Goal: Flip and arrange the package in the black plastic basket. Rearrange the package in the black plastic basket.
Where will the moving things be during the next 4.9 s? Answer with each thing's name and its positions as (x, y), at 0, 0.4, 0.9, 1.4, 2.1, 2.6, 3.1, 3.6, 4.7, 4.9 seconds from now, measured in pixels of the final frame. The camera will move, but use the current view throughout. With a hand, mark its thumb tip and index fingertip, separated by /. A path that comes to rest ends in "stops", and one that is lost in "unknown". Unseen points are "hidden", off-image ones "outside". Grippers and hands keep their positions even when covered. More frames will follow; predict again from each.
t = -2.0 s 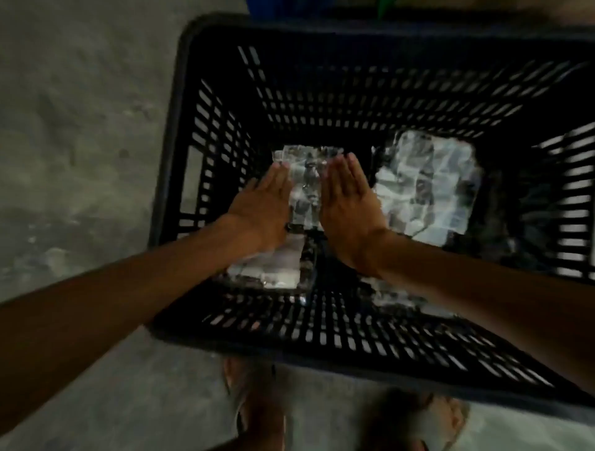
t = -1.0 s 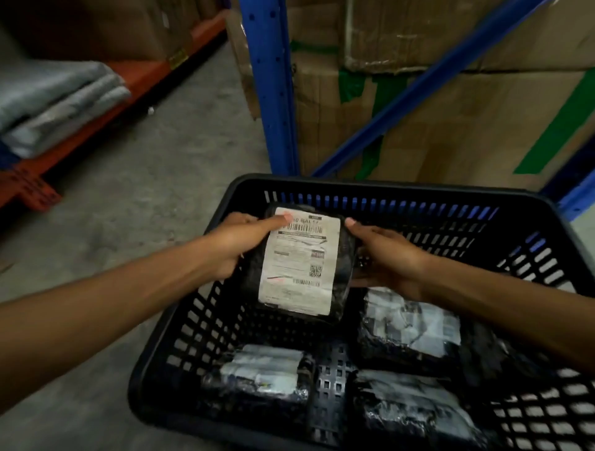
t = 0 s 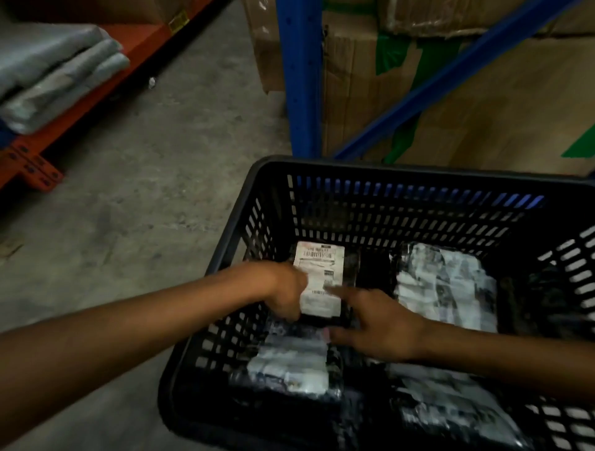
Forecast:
glossy black package with taped white label: (290, 367) (301, 373) (347, 283) (321, 273) (330, 282) (330, 282) (330, 282) hidden hidden hidden
large black package with handwritten white label: (444, 292) (444, 292) (444, 292) (444, 292) (445, 298) (451, 290) (431, 304) (321, 261) (330, 260) (330, 260)
small black package with wrinkled label: hidden hidden hidden hidden hidden hidden hidden (442, 326) (449, 299) (450, 299)
left hand: (300, 313)/(302, 294) (273, 402)/(272, 364) (325, 215)/(327, 239) (307, 256)/(304, 244) (392, 333)/(417, 268) (404, 324)/(418, 261) (390, 206)/(385, 250) (300, 228)/(290, 220) (404, 317)/(403, 280) (392, 317)/(409, 278)
right hand: (319, 330)/(316, 281) (326, 417)/(307, 346) (404, 219)/(372, 251) (329, 268)/(344, 247) (473, 346)/(457, 287) (472, 338)/(460, 273) (462, 260)/(447, 257) (343, 240)/(341, 249) (449, 327)/(454, 285) (447, 318)/(449, 286)

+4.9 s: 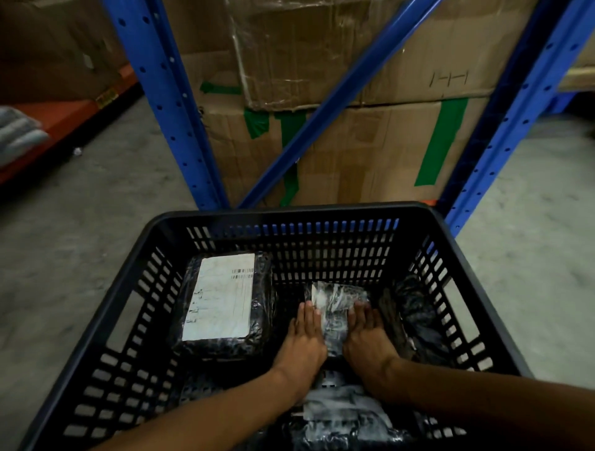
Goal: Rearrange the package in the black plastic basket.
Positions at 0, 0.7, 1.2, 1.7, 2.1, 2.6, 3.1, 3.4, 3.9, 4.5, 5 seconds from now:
small black package with wrinkled label: (335, 316) (322, 312) (323, 323) (326, 317) (315, 358) (315, 358) hidden hidden hidden hidden hidden
black package with QR code label: (342, 417) (342, 417) (342, 417) (342, 417) (346, 426) (346, 394) (339, 304) (329, 305) (323, 311) (329, 332) (329, 332)
black package with plain white label: (415, 321) (415, 321) (415, 321) (415, 321) (415, 321) (415, 321) (415, 321) (415, 321) (415, 321) (403, 371) (400, 376)
left hand: (304, 344)/(314, 305) (303, 245)/(297, 276) (318, 302)/(299, 293) (316, 311)/(302, 300) outside/(330, 394) (321, 323)/(324, 345) (321, 285)/(303, 282) (315, 286)/(305, 285) (312, 288)/(276, 263) (405, 420)/(390, 403) (379, 399)/(369, 399)
right hand: (350, 336)/(351, 306) (340, 271)/(349, 246) (333, 301)/(346, 273) (341, 306)/(348, 273) outside/(362, 420) (377, 342)/(366, 341) (348, 288)/(353, 279) (338, 291)/(340, 285) (347, 304)/(345, 293) (401, 363)/(386, 355) (403, 366)/(393, 352)

